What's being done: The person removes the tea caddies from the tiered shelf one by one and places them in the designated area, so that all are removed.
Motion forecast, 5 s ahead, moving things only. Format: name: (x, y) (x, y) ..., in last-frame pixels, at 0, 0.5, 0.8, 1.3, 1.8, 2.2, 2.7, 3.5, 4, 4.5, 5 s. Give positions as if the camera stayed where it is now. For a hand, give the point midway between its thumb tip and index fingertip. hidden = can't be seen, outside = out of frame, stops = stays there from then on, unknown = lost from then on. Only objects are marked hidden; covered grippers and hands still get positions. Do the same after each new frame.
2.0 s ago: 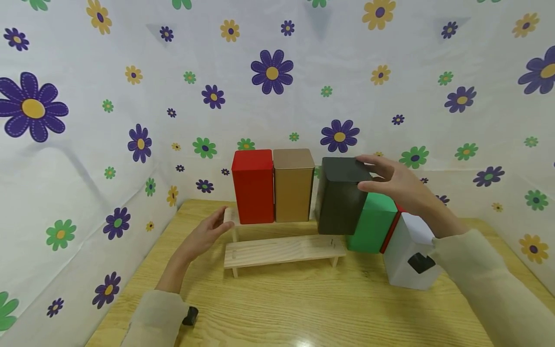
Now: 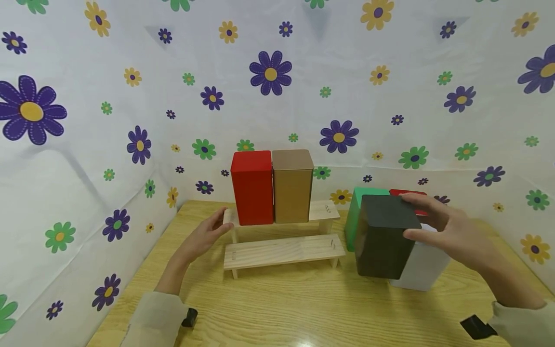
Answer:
black tea caddy: (386, 236) (384, 241) (380, 245) (378, 247) (379, 246) (377, 250) stops
right hand: (400, 212) (393, 219) (390, 225) (390, 231) (393, 235) (389, 226) (380, 212) (352, 195) (341, 180) (327, 168) (314, 161)

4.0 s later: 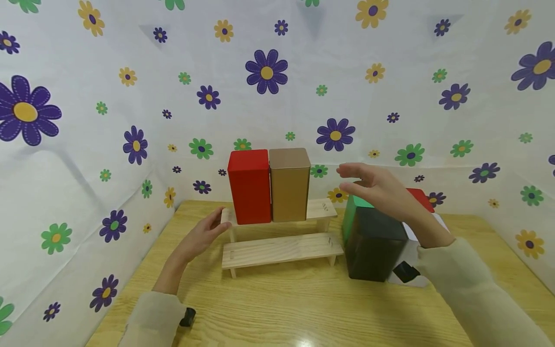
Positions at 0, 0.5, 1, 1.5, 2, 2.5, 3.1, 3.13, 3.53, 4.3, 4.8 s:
gold tea caddy: (289, 185) (289, 185) (289, 185) (289, 185) (290, 185) (296, 188) (317, 205) (318, 206) (333, 224) (368, 259) (400, 271)
right hand: (338, 178) (324, 166) (311, 160) (304, 158) (302, 158) (310, 161) (331, 173) (332, 174) (350, 194) (389, 228) (422, 240)

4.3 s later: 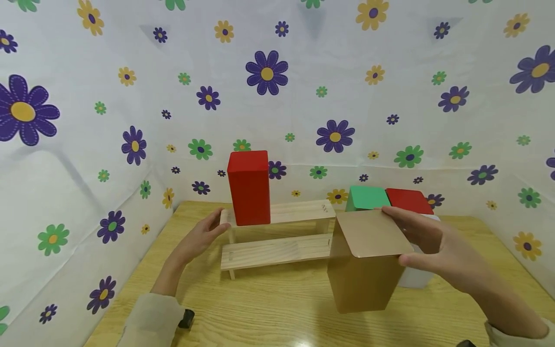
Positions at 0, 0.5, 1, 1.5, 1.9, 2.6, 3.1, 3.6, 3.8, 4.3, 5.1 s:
gold tea caddy: (368, 260) (400, 272) (433, 276) (448, 288) (445, 293) (439, 295) (435, 290) (434, 288) (445, 276) stops
right hand: (389, 230) (422, 242) (457, 248) (472, 260) (469, 266) (462, 269) (458, 265) (458, 262) (463, 254) (443, 218) (379, 186)

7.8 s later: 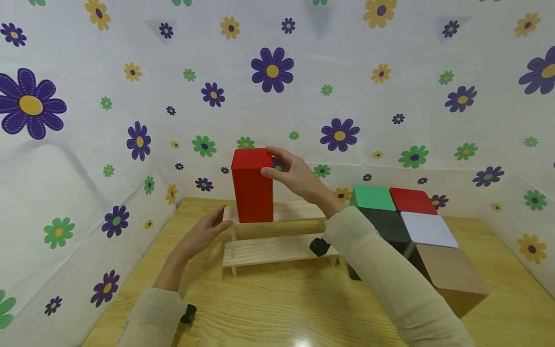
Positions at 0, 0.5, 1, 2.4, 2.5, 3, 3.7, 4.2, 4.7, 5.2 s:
red tea caddy: (253, 185) (256, 188) (273, 194) (333, 224) (340, 227) (372, 242) (394, 266) (395, 276) (393, 282) (390, 284)
right hand: (266, 160) (269, 163) (286, 166) (351, 190) (359, 193) (394, 211) (417, 240) (415, 252) (408, 256) (400, 264)

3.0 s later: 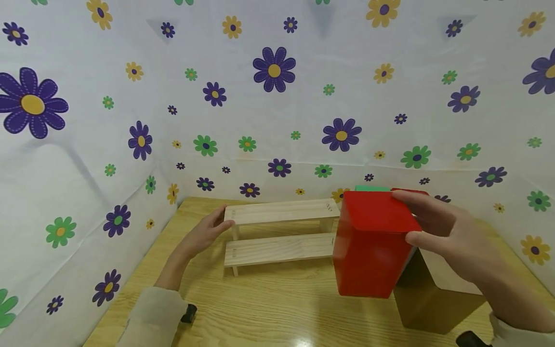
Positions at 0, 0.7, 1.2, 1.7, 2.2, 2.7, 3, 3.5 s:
red tea caddy: (374, 243) (396, 267) (397, 277) (395, 283) (392, 285) (394, 283) (394, 283) hidden
right hand: (396, 212) (420, 241) (417, 252) (410, 257) (402, 265) (406, 271) (406, 272) unknown

